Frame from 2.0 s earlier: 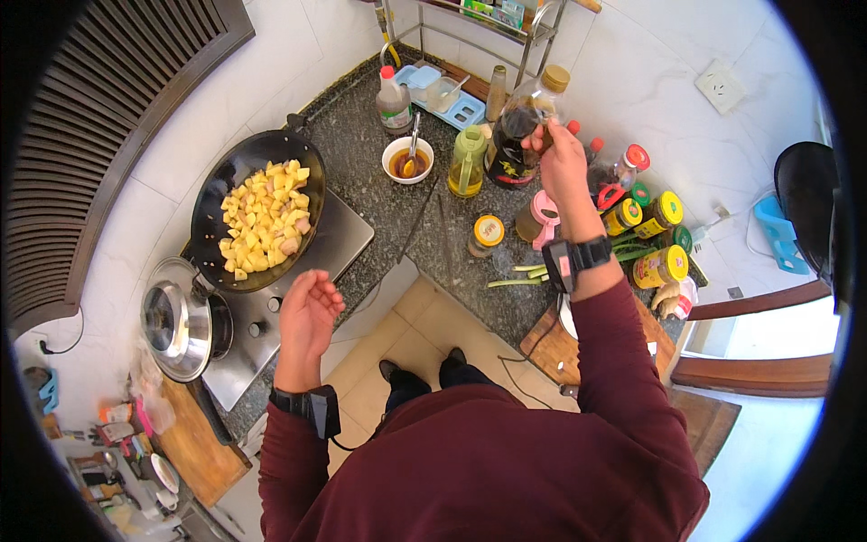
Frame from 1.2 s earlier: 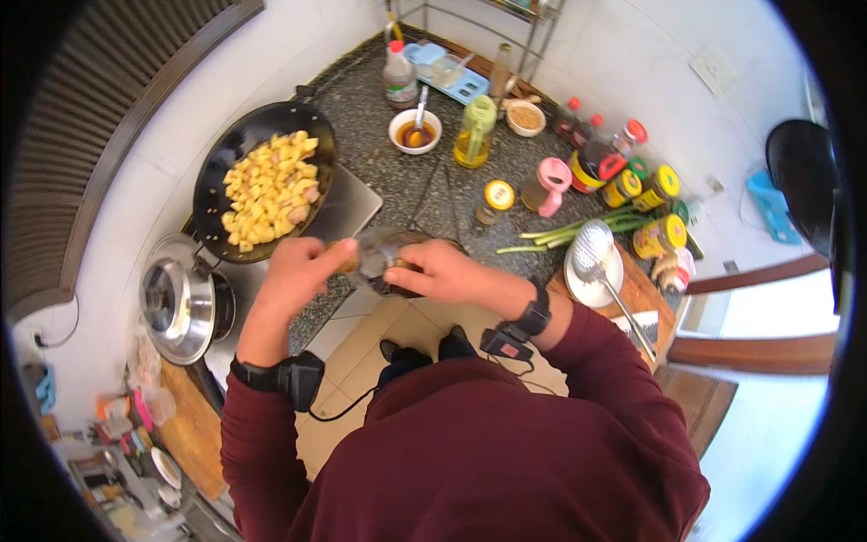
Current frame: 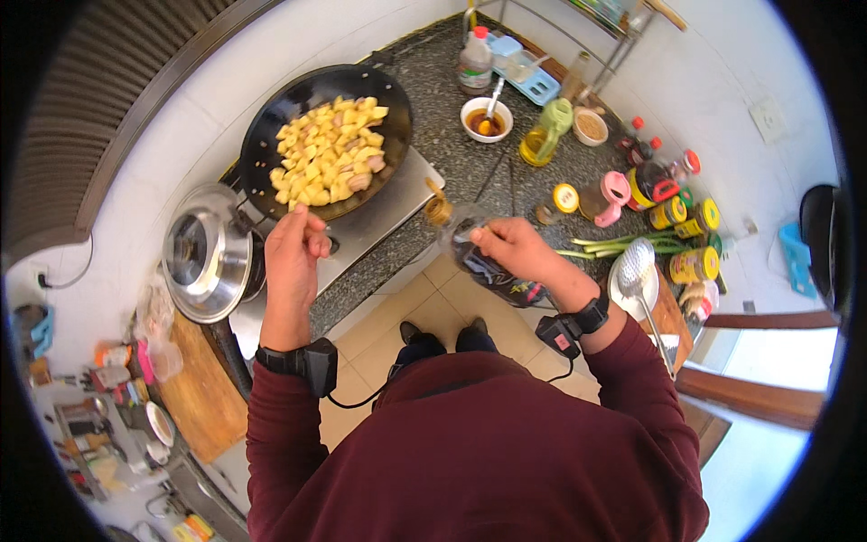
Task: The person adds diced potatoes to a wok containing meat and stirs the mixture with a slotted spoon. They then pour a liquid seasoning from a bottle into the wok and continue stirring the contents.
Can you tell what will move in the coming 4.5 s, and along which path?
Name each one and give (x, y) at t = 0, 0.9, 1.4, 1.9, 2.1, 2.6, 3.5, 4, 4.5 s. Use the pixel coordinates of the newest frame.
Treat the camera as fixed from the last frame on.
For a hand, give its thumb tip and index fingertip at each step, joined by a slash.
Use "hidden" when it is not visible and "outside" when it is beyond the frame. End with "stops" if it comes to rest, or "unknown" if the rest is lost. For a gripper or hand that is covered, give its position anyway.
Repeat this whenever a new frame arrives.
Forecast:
dark soy sauce bottle with gold cap: (488, 256) (395, 199) (386, 210) (408, 195) (410, 185) (434, 196) (650, 147) (599, 122) (584, 142)
left hand: (297, 205)/(316, 224) (237, 267)/(249, 274) (237, 266)/(248, 275) (243, 258)/(256, 267) (246, 249)/(261, 260) (385, 205)/(367, 149) (577, 154)/(545, 80) (410, 218)/(419, 210) (422, 239)/(434, 237)
right hand: (471, 234)/(487, 251) (393, 169)/(427, 178) (376, 185)/(414, 192) (407, 164)/(438, 174) (422, 137)/(447, 157) (463, 172)/(477, 198) (675, 131)/(658, 155) (626, 114)/(603, 119) (598, 129)/(583, 142)

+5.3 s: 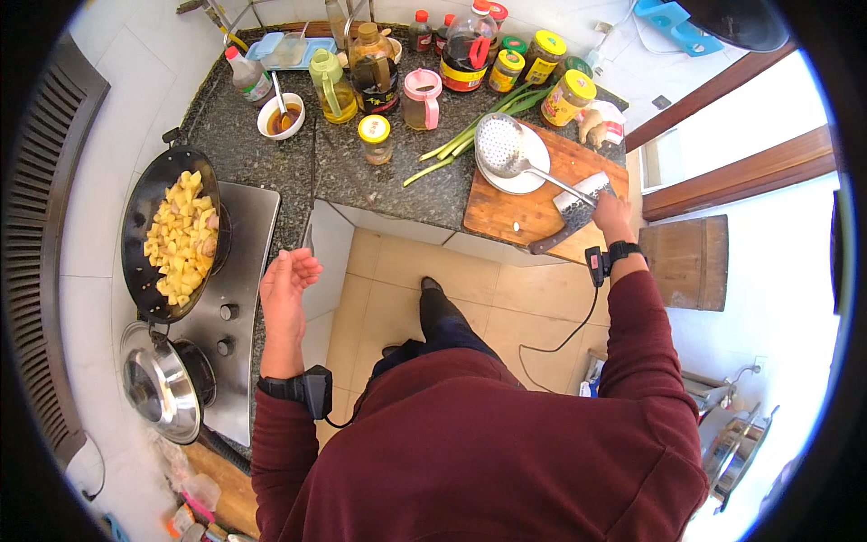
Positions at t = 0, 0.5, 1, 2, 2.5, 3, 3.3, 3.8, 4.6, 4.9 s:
metal slotted spoon: (528, 167) (522, 149) (168, 196) (113, 293) (139, 210) (152, 254) (112, 310) (135, 218) (144, 198) (137, 269)
diced potatoes and meat: (182, 237) (182, 237) (182, 237) (160, 290) (172, 254) (179, 262) (158, 295) (167, 250) (186, 240) (181, 263)
left hand: (281, 253)/(305, 251) (253, 292)/(276, 287) (196, 400)/(208, 391) (203, 420)/(210, 413) (202, 413)/(209, 405) (207, 420)/(213, 414) (200, 410)/(207, 403) (202, 412)/(208, 405) (207, 417)/(213, 411) (208, 422)/(213, 416)
right hand: (594, 212)/(601, 204) (573, 232)/(580, 234) (298, 192)/(293, 168) (224, 163)/(193, 174) (237, 167)/(215, 154) (208, 215)/(202, 212) (221, 193)/(191, 193) (233, 177)/(212, 159) (205, 179)/(204, 167) (192, 207)/(176, 205)

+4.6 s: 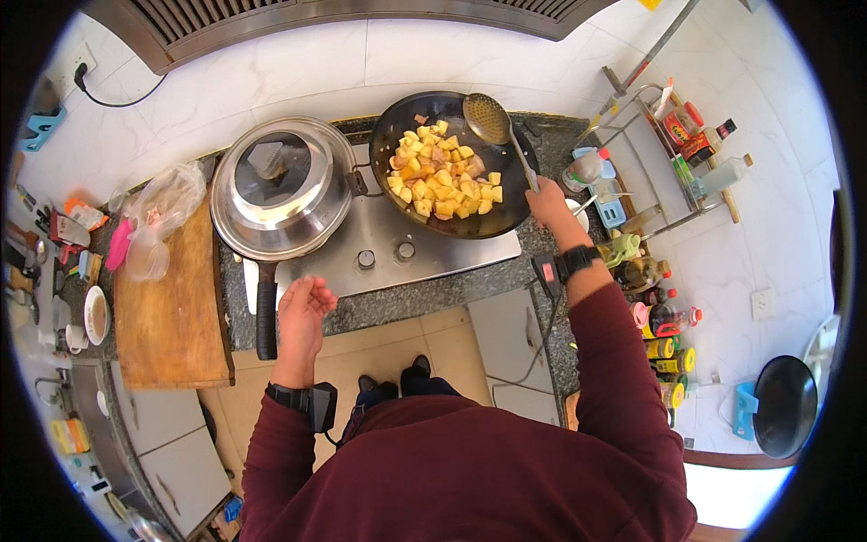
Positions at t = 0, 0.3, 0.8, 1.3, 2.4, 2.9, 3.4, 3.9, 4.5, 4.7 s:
metal slotted spoon: (512, 138) (471, 161) (509, 204) (517, 155) (510, 164) (463, 161) (509, 207) (534, 152) (502, 180) (526, 197)
diced potatoes and meat: (442, 172) (439, 186) (450, 183) (446, 162) (445, 162) (435, 173) (438, 186) (447, 166) (436, 194) (434, 189)
left hand: (307, 278)/(319, 283) (300, 281)/(312, 286) (333, 261)/(344, 269) (319, 270)/(331, 277) (320, 265)/(332, 274) (320, 266)/(332, 275) (322, 264)/(333, 272) (319, 269)/(330, 277) (328, 259)/(340, 267) (334, 256)/(345, 264)
right hand: (530, 191)/(531, 181) (532, 204)/(521, 182) (584, 258)/(571, 227) (531, 206)/(536, 209) (551, 235)/(554, 214) (504, 210)/(499, 208) (595, 270)/(587, 240) (556, 215)/(563, 201) (573, 243)/(572, 222) (616, 267)/(611, 239)

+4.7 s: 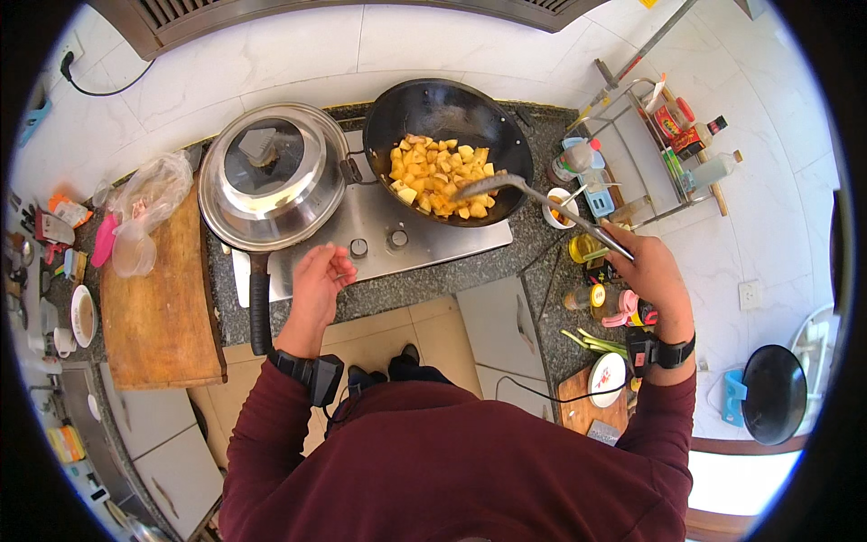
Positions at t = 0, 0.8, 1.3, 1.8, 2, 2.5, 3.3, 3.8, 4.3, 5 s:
metal slotted spoon: (523, 186) (484, 158) (488, 167) (497, 149) (525, 144) (474, 155) (502, 145) (506, 175) (467, 155) (489, 193)
diced potatoes and meat: (440, 176) (437, 156) (432, 174) (440, 152) (441, 153) (431, 173) (432, 157) (430, 161) (424, 159) (438, 164)
left hand: (329, 245)/(340, 253) (315, 256)/(327, 265) (315, 247)/(326, 254) (318, 249)/(329, 257) (312, 253)/(323, 261) (321, 253)/(334, 259) (324, 253)/(337, 260) (324, 251)/(336, 258) (313, 253)/(325, 262) (325, 244)/(336, 251)
right hand: (611, 256)/(606, 228) (500, 207)/(498, 213) (573, 251)/(571, 226) (549, 224)/(552, 208) (543, 204)/(549, 207) (538, 220)/(539, 217) (556, 212)/(559, 191) (535, 245)/(533, 257) (504, 204)/(500, 211) (572, 253)/(570, 234)

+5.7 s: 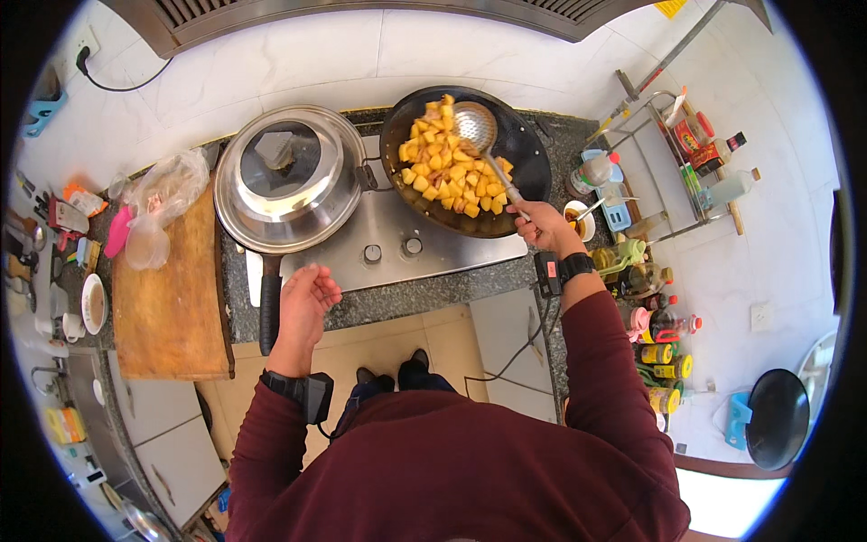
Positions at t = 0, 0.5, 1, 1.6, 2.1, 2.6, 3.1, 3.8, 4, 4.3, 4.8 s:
metal slotted spoon: (488, 156) (514, 186) (525, 163) (491, 170) (537, 207) (565, 187) (549, 146) (523, 181) (535, 206) (512, 168) (481, 135)
diced potatoes and meat: (447, 163) (454, 185) (461, 161) (447, 173) (459, 179) (458, 160) (455, 159) (459, 185) (465, 180) (458, 162) (452, 165)
left hand: (312, 266)/(323, 273) (319, 263)/(330, 272) (315, 263)/(326, 272) (330, 257)/(340, 267) (333, 256)/(343, 265) (321, 262)/(332, 271) (325, 264)/(335, 271) (341, 259)/(352, 267) (347, 257)/(358, 265) unknown
right hand: (516, 203)/(511, 210) (601, 264)/(599, 245) (570, 240)/(576, 236) (536, 234)/(536, 248) (617, 270)/(615, 247) (641, 245)/(640, 220) (597, 223)/(604, 214) (604, 258)/(606, 243) (620, 274)/(620, 254) (569, 237)/(575, 229) (525, 191)/(532, 197)

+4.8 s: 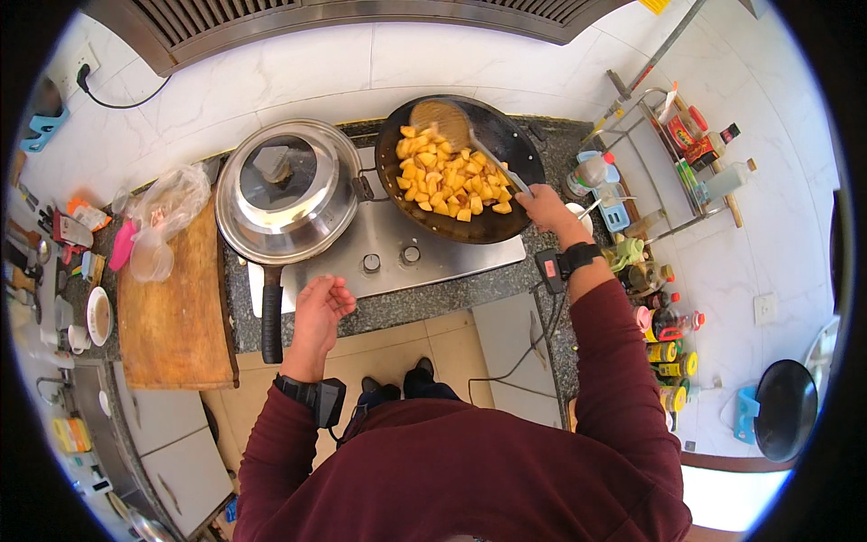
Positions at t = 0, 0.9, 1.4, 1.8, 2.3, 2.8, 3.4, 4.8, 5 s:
metal slotted spoon: (474, 142) (511, 172) (506, 189) (532, 217) (539, 169) (526, 144) (493, 172) (474, 167) (502, 184)
right hand: (520, 195)/(527, 201) (559, 241)/(570, 243) (549, 247)/(556, 260) (617, 277)/(621, 260) (611, 227)/(612, 206) (582, 207)/(586, 189) (552, 222)/(550, 208) (525, 236)/(525, 222) (576, 271)/(577, 241)

